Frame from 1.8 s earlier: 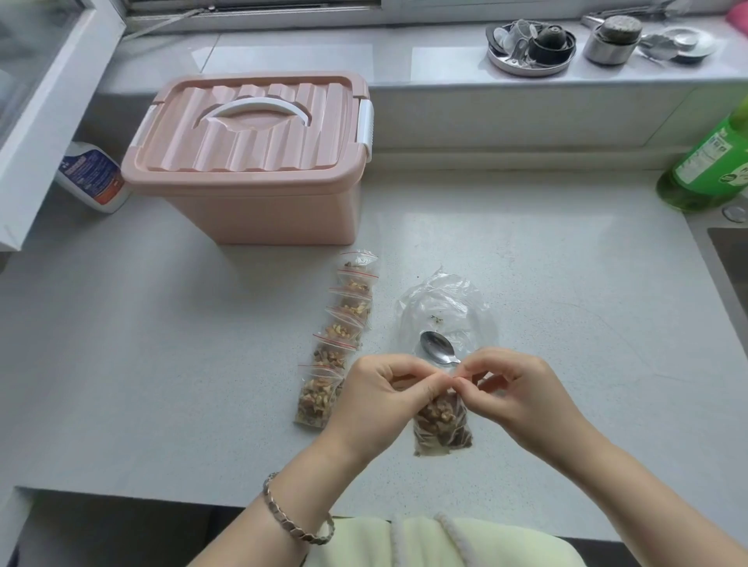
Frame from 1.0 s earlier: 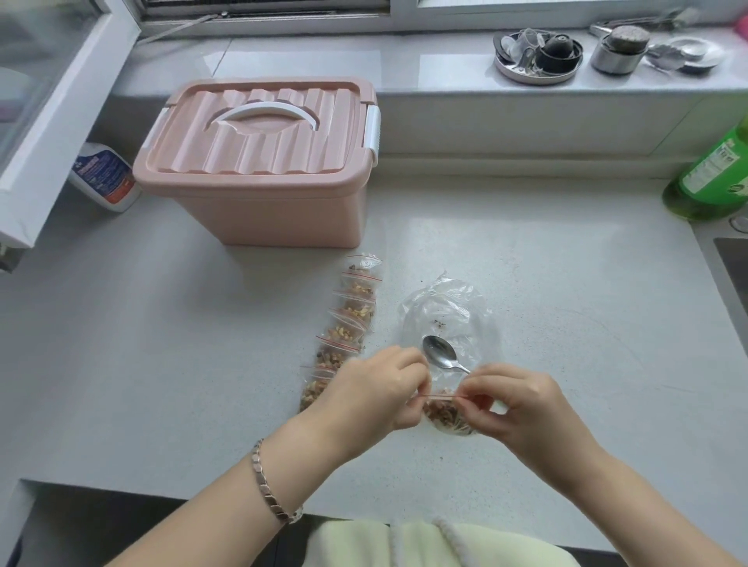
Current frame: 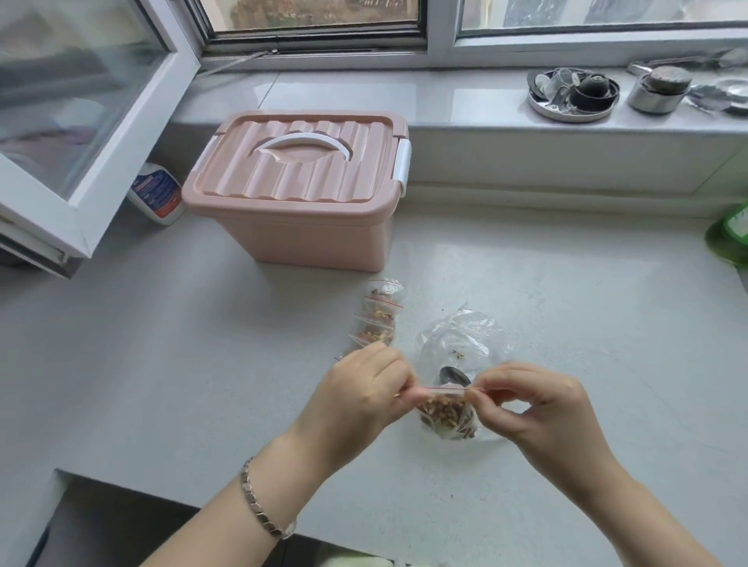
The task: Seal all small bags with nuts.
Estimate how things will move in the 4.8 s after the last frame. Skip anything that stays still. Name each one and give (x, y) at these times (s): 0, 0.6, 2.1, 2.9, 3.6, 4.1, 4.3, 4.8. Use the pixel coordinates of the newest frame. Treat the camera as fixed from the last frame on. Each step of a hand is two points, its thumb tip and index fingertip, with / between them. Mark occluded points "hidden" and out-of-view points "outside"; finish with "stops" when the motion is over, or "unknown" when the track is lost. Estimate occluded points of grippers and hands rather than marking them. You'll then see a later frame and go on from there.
small zip bag of nuts: (448, 415) (323, 365) (246, 361) stops
small zip bag of nuts: (327, 419) (327, 419) (337, 440) (322, 404) (325, 414) (317, 417) (313, 418) (272, 426)
left hand: (430, 375)/(402, 383) (303, 349)/(299, 349) (361, 420)/(366, 425) (351, 378)/(352, 383) (360, 399)/(362, 400) (339, 406)/(344, 403) (326, 401)/(332, 399) (308, 424)/(320, 416)
right hand: (465, 395)/(462, 398) (357, 353)/(357, 342) (358, 432)/(355, 432) (362, 384)/(359, 386) (359, 405)/(352, 408) (359, 411)/(360, 420) (365, 410)/(364, 418) (307, 419)/(305, 419)

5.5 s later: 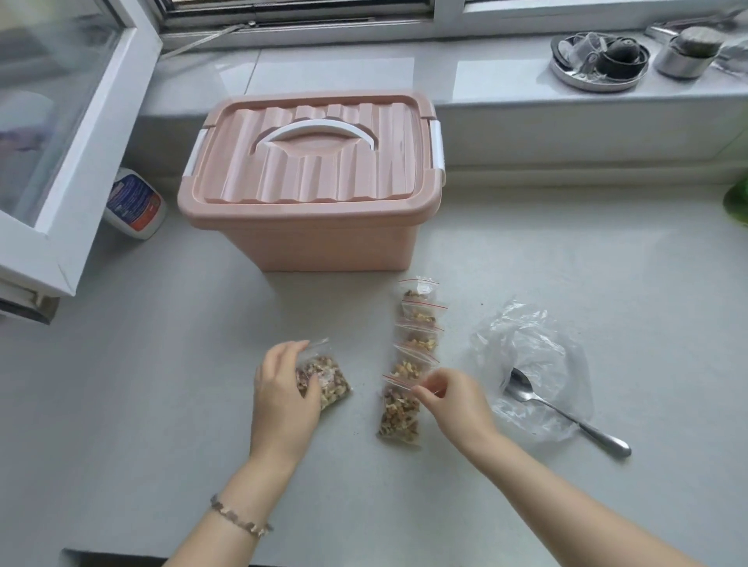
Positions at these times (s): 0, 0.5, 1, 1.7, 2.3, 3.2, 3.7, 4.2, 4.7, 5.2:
small zip bag of nuts: (400, 413) (428, 440) (437, 465) (465, 495) (485, 520) outside (347, 449) (326, 453) stops
small zip bag of nuts: (408, 367) (408, 367) (408, 367) (408, 367) (408, 367) (408, 367) (406, 386) (408, 388) (455, 468) (454, 470)
left hand: (310, 374)/(308, 343) (428, 429)/(431, 429) (446, 448)/(444, 438) (457, 433)/(456, 421) (472, 446)/(482, 442) (428, 462)/(425, 454) (324, 413)/(329, 419) (407, 403)/(382, 350) (461, 425)/(461, 421) (456, 420)/(459, 414)
right hand: (412, 385)/(416, 390) (437, 431)/(435, 429) (440, 449)/(447, 455) (472, 420)/(475, 434) (469, 445)/(467, 452) (479, 467)/(473, 457) (422, 360)/(438, 348) (422, 382)/(421, 385) (456, 426)/(465, 429) (469, 420)/(475, 432)

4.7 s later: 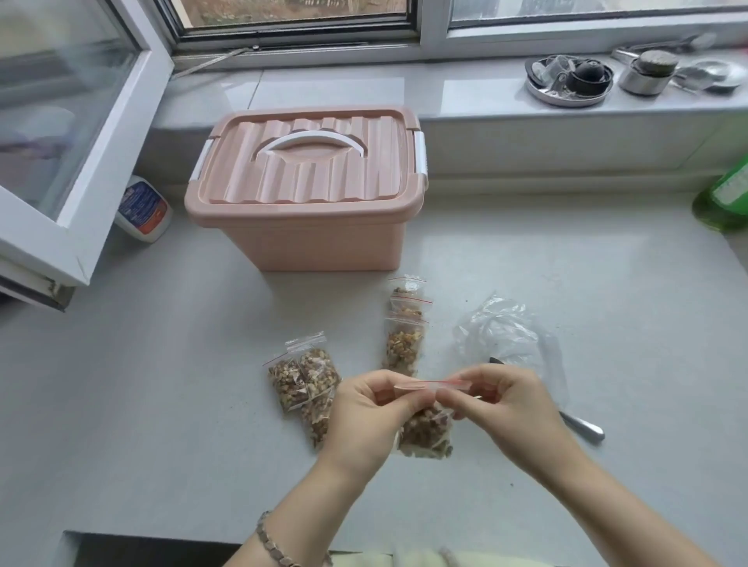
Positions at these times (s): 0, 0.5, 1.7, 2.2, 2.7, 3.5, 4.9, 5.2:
small zip bag of nuts: (425, 426) (425, 426) (441, 428) (413, 446) (342, 415) (339, 378) stops
small zip bag of nuts: (403, 346) (403, 346) (403, 346) (403, 346) (400, 349) (428, 396) (433, 422) (431, 417)
left hand: (435, 395)/(435, 391) (430, 389)/(432, 383) (438, 413)/(431, 410) (414, 420)/(398, 425) (324, 397)/(326, 392) (441, 376)/(443, 373) (442, 383)/(446, 383) (437, 383)/(442, 381)
right hand: (430, 393)/(436, 393) (442, 389)/(445, 397) (456, 403)/(448, 402) (420, 417)/(417, 423) (413, 329)/(423, 307) (435, 371)/(442, 367) (431, 384)/(435, 386) (439, 387)/(441, 392)

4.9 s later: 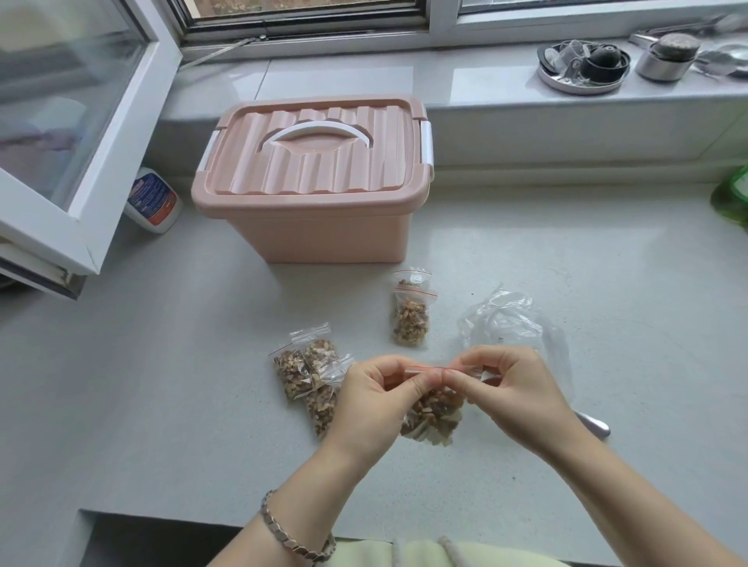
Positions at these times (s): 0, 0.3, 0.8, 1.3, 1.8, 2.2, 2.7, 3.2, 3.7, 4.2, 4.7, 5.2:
small zip bag of nuts: (432, 413) (431, 407) (440, 405) (445, 408) (447, 408) (430, 411) (428, 424) (377, 411) (373, 383) stops
small zip bag of nuts: (410, 319) (410, 319) (410, 319) (410, 319) (410, 319) (410, 319) (410, 319) (410, 319) (407, 320) (437, 359) (450, 400) (448, 390)
left hand: (443, 375)/(446, 374) (438, 374)/(443, 372) (451, 385)/(454, 380) (453, 394)/(456, 392) (431, 404)/(433, 401) (446, 395)/(441, 392) (431, 409)/(428, 412) (356, 383)/(355, 393) (332, 370)/(323, 350) (450, 360)/(459, 352) (439, 363)/(450, 364) (433, 349)/(438, 363)
right hand: (432, 375)/(436, 377) (440, 378)/(441, 383) (451, 391)/(451, 387) (460, 391)/(448, 382) (471, 399)/(465, 395) (438, 397)/(433, 395) (440, 391)/(452, 397) (430, 337)/(447, 343) (413, 308)/(419, 311) (441, 339)/(439, 345) (460, 363)/(462, 367) (456, 370)/(464, 365)

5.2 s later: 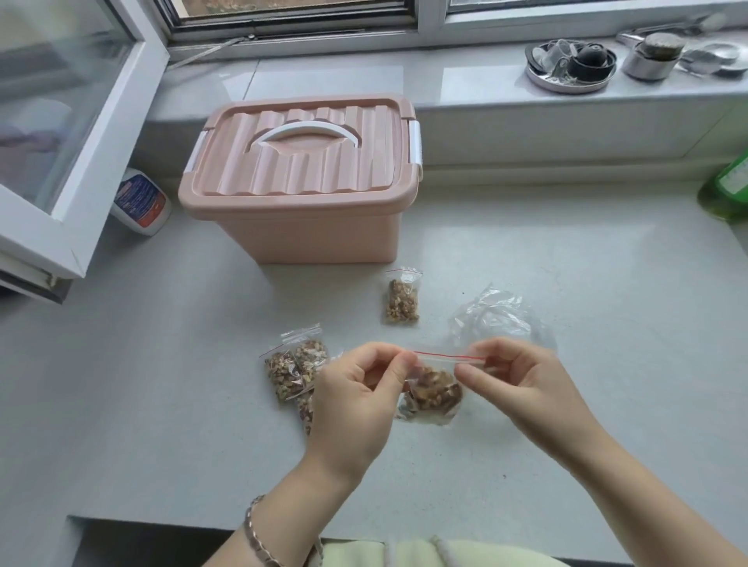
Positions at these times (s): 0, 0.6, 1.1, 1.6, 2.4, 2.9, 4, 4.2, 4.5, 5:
small zip bag of nuts: (432, 390) (428, 412) (425, 422) (423, 405) (374, 337) (359, 343) stops
small zip bag of nuts: (402, 298) (402, 298) (402, 298) (402, 298) (402, 298) (396, 282) (433, 394) (433, 387) (430, 392) (435, 413)
left hand: (419, 350)/(424, 363) (423, 369)/(426, 368) (421, 387)/(423, 388) (391, 372)/(404, 381) (363, 318)/(359, 332) (348, 320)/(327, 287) (430, 359)/(431, 361) (430, 364)/(424, 367) (426, 361)/(423, 367) (441, 389)/(437, 389)
right hand: (443, 370)/(450, 365) (426, 380)/(423, 384) (434, 401)/(435, 402) (450, 389)/(457, 398) (409, 261)/(410, 242) (412, 275)/(410, 279) (457, 359)/(457, 366) (457, 361)/(458, 371) (452, 363)/(455, 370) (433, 384)/(433, 389)

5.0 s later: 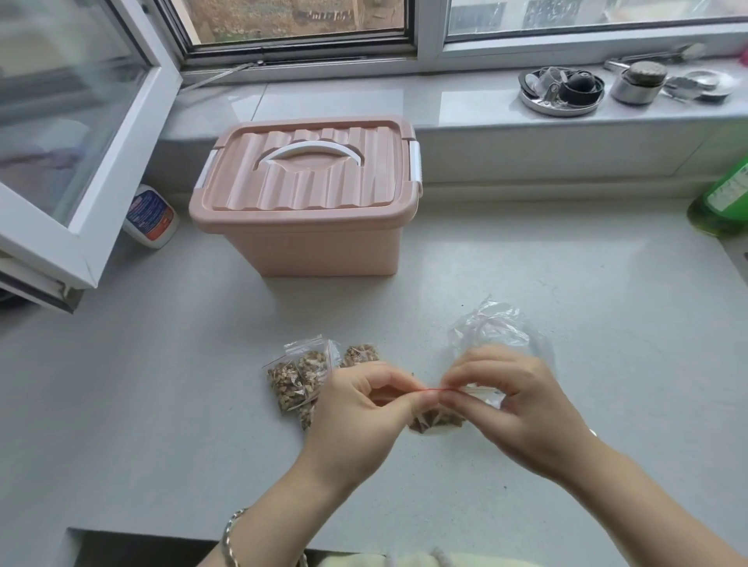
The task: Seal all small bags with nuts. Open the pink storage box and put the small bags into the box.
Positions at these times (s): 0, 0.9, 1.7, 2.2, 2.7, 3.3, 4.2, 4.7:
small zip bag of nuts: (436, 415) (416, 414) (380, 378) stops
pink storage box: (319, 250) (319, 250) (319, 250) (319, 250) (316, 288) (334, 308) stops
pink box lid with white handle: (307, 170) (307, 170) (307, 170) (307, 170) (318, 207) (339, 226) (335, 223) (308, 172)
left hand: (442, 394)/(438, 394) (405, 396)/(409, 396) (361, 363)/(361, 371) (215, 193)/(193, 188) (230, 230)/(192, 222) (221, 226)/(218, 253) (230, 231)/(225, 249) (178, 210)/(173, 205)
right hand: (434, 389)/(434, 394) (442, 389)/(443, 395) (420, 316)/(414, 309) (415, 171)/(437, 163) (413, 242)/(431, 221) (486, 240)/(483, 235) (390, 310)/(381, 279) (374, 263)/(372, 233)

